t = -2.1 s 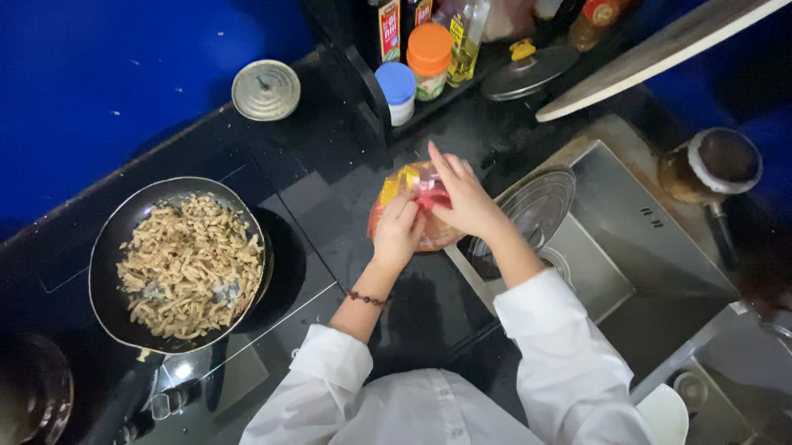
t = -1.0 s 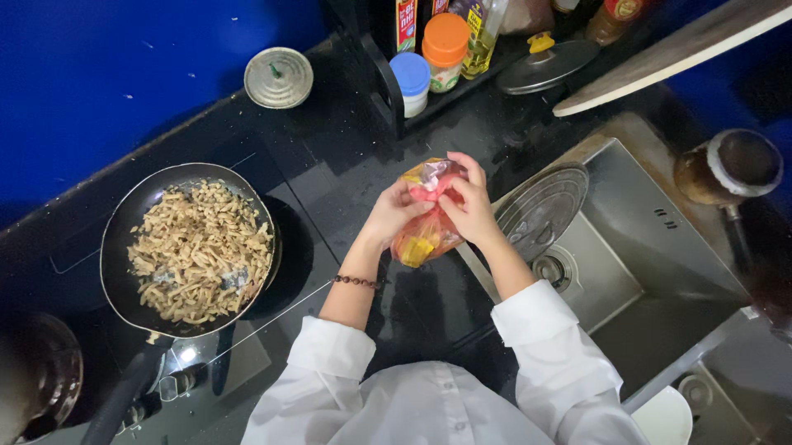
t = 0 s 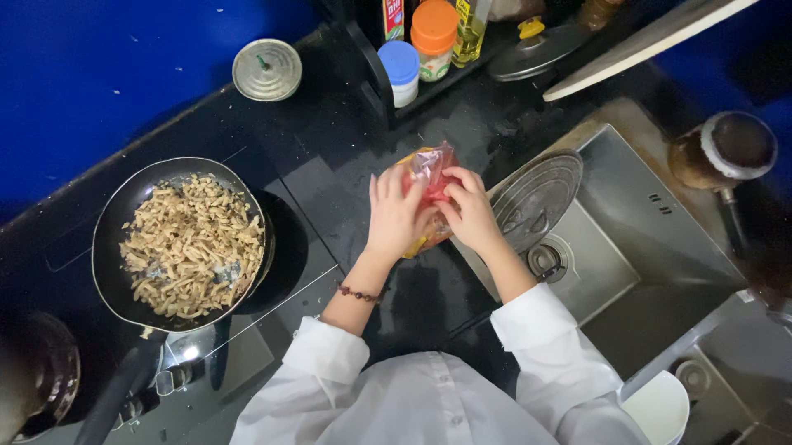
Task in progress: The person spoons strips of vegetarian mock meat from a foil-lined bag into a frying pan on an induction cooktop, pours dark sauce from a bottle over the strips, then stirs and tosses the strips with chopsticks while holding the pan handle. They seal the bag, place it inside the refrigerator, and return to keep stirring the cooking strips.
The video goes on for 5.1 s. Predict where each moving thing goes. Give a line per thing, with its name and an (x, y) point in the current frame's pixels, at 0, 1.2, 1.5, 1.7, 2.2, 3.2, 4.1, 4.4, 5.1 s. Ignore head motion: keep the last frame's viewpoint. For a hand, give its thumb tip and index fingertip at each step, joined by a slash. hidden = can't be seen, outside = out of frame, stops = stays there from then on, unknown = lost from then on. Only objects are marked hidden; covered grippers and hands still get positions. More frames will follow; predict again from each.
orange and red plastic food bag: (426, 195) (382, 234) (213, 431) outside outside outside outside outside outside
left hand: (430, 210)/(424, 181) (336, 280)/(322, 262) outside outside outside outside outside outside outside
right hand: (440, 206)/(446, 199) (426, 161)/(394, 167) (209, 306)/(191, 322) outside outside outside outside outside outside

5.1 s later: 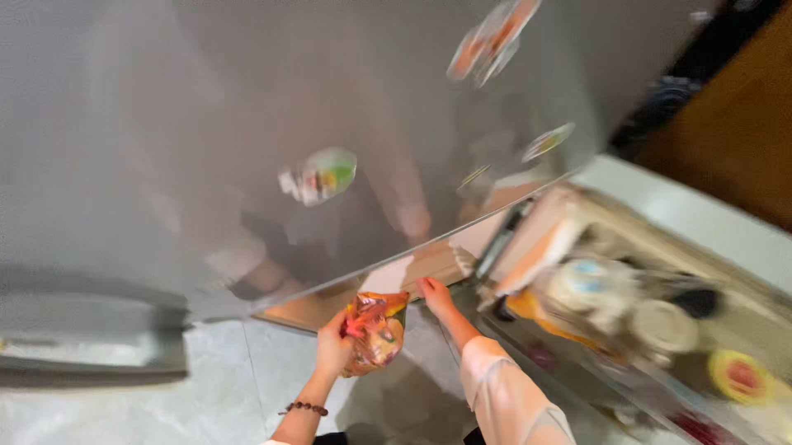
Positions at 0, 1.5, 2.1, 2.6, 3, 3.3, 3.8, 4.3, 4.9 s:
orange and red plastic food bag: (374, 331) (434, 246) (421, 245) hidden hidden hidden hidden hidden hidden
grey lower refrigerator door: (656, 309) (656, 309) (656, 309) (656, 309) (656, 309) (694, 287) (681, 359) (532, 391) (403, 318)
clear plastic refrigerator drawer: hidden (395, 269) (389, 270) (372, 241) hidden hidden hidden hidden hidden
left hand: (351, 329)/(355, 313) (421, 248)/(421, 233) (399, 311)/(403, 306) (354, 255)/(362, 249) (476, 309)/(485, 315) (566, 367)/(581, 373) (540, 359)/(561, 362) (469, 428)/(488, 424) outside/(262, 424)
right hand: (411, 265)/(406, 271) (446, 280)/(413, 295) (440, 263)/(415, 269) (412, 225)/(393, 232) (556, 324)/(555, 318) outside outside outside (250, 340)/(220, 356)

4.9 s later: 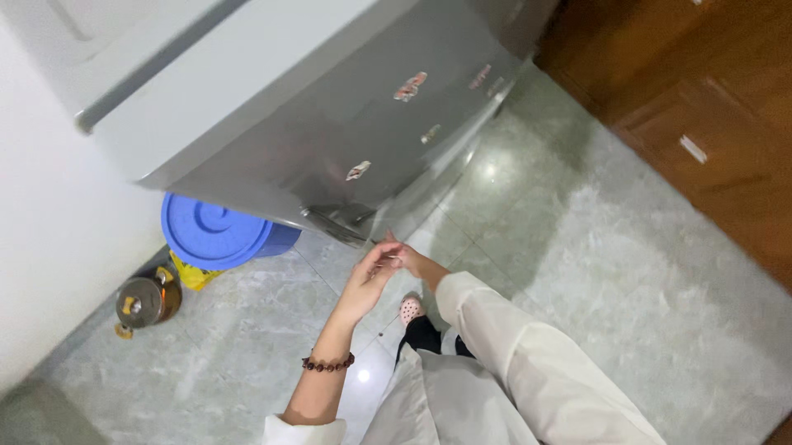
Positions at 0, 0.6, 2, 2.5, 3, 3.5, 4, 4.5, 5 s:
grey lower refrigerator door: (445, 179) (505, 247) hidden hidden hidden hidden hidden hidden hidden
left hand: (397, 262)/(401, 247) (709, 321)/(721, 316) outside outside outside outside outside outside outside
right hand: (373, 219)/(353, 239) outside outside outside outside outside outside outside outside

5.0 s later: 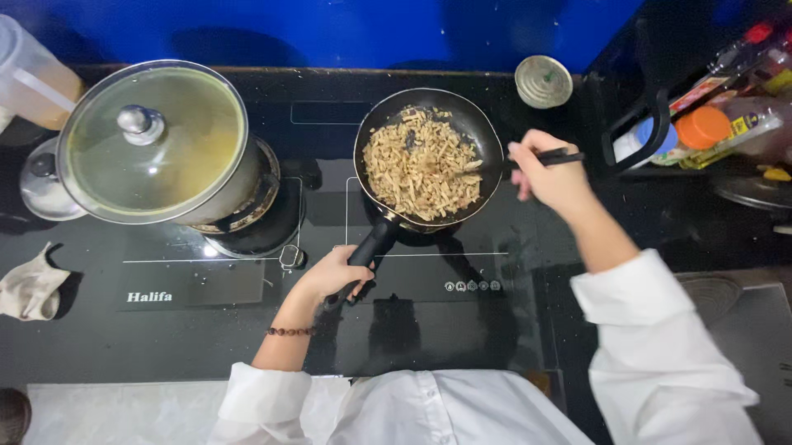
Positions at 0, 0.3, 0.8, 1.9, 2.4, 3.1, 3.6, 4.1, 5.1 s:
pair of black chopsticks: (522, 163) (482, 179) (464, 165) (512, 196) (457, 139) (483, 171) (507, 187) (444, 151) (444, 150)
right hand: (508, 153)/(511, 167) (483, 166)/(488, 180) (463, 151)/(467, 162) (501, 176)/(504, 192) (457, 126)/(459, 142) (482, 157)/(484, 172) (505, 176)/(503, 189) (442, 136)/(442, 151) (446, 138)/(444, 151)

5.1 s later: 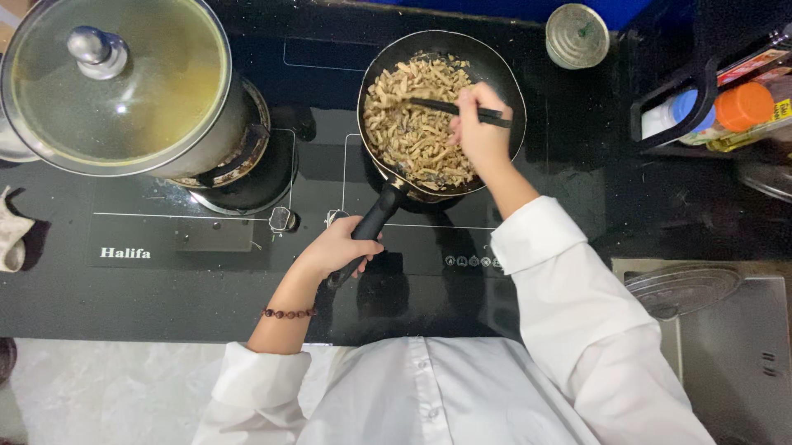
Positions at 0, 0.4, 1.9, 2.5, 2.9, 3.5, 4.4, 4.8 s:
black frying pan with mock meat strips: (442, 114) (449, 104) (453, 43) outside (457, 1) (461, 41) (461, 38) (461, 46)
pair of black chopsticks: (459, 110) (543, 133) (583, 10) outside outside (557, 104) (512, 119) (537, 46)
left hand: (378, 249)/(376, 241) (406, 239)/(401, 234) (396, 206)/(392, 194) (353, 194)/(354, 180) (354, 186)/(354, 177) (368, 205)/(367, 198) (376, 204)/(376, 195) (375, 210)/(376, 200)
right hand: (462, 96)/(458, 111) (556, 109)/(545, 126) outside outside outside/(451, 9) (548, 81)/(559, 100) (513, 101)/(517, 119) (545, 33)/(549, 55)

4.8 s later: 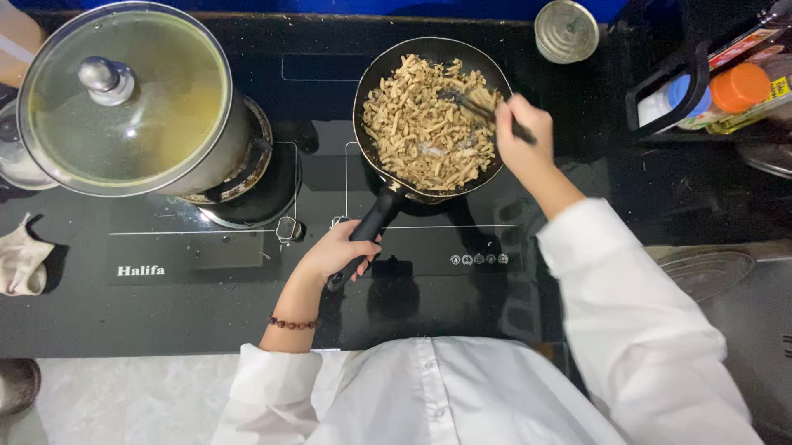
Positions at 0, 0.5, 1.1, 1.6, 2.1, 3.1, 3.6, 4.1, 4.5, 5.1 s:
pair of black chopsticks: (493, 116) (474, 122) (442, 85) (507, 54) (475, 138) (511, 134) (526, 174) (480, 133) (535, 167) (440, 108)
left hand: (377, 249)/(377, 240) (382, 249)/(381, 240) (377, 244)/(376, 235) (375, 243)/(374, 237) (373, 244)/(371, 238) (341, 237)/(339, 223) (345, 242)/(346, 227) (342, 215)/(336, 208) (384, 261)/(379, 254) (386, 258)/(378, 253)
right hand: (497, 107)/(502, 122) (475, 105)/(475, 119) (446, 60)/(448, 81) (511, 27)/(507, 45) (473, 119)/(468, 131) (523, 115)/(513, 131) (522, 151)/(518, 167) (480, 116)/(478, 130) (520, 148)/(518, 166) (437, 89)/(435, 105)

